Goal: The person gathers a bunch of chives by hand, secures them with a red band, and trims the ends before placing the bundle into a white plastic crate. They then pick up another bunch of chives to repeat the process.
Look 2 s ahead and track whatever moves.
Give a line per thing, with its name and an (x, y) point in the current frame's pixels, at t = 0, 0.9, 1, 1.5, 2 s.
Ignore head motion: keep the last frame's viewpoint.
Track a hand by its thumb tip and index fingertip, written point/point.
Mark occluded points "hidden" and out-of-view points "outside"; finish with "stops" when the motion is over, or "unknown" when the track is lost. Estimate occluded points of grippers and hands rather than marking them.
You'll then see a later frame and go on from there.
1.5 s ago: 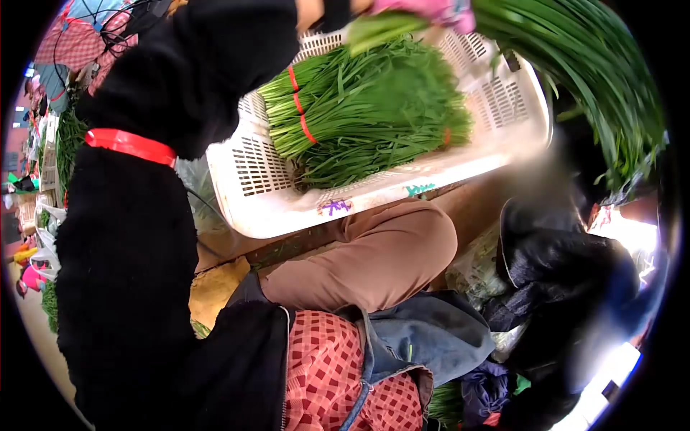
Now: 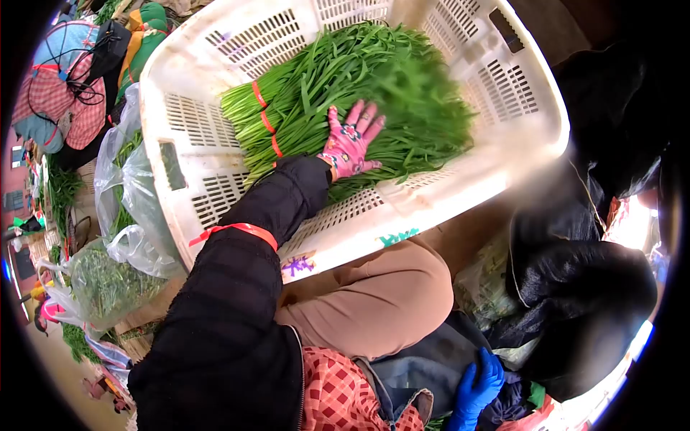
chive bundle with red band: (361, 153) (425, 289) hidden hidden hidden
left hand: (380, 164)/(381, 116) (495, 277)/(524, 231) (495, 364)/(536, 336) outside/(459, 429) (444, 427)/(456, 425)
right hand: (472, 364)/(484, 348) (408, 413)/(414, 409) (399, 413)/(403, 409) (467, 398)/(475, 402) (488, 374)/(490, 377)

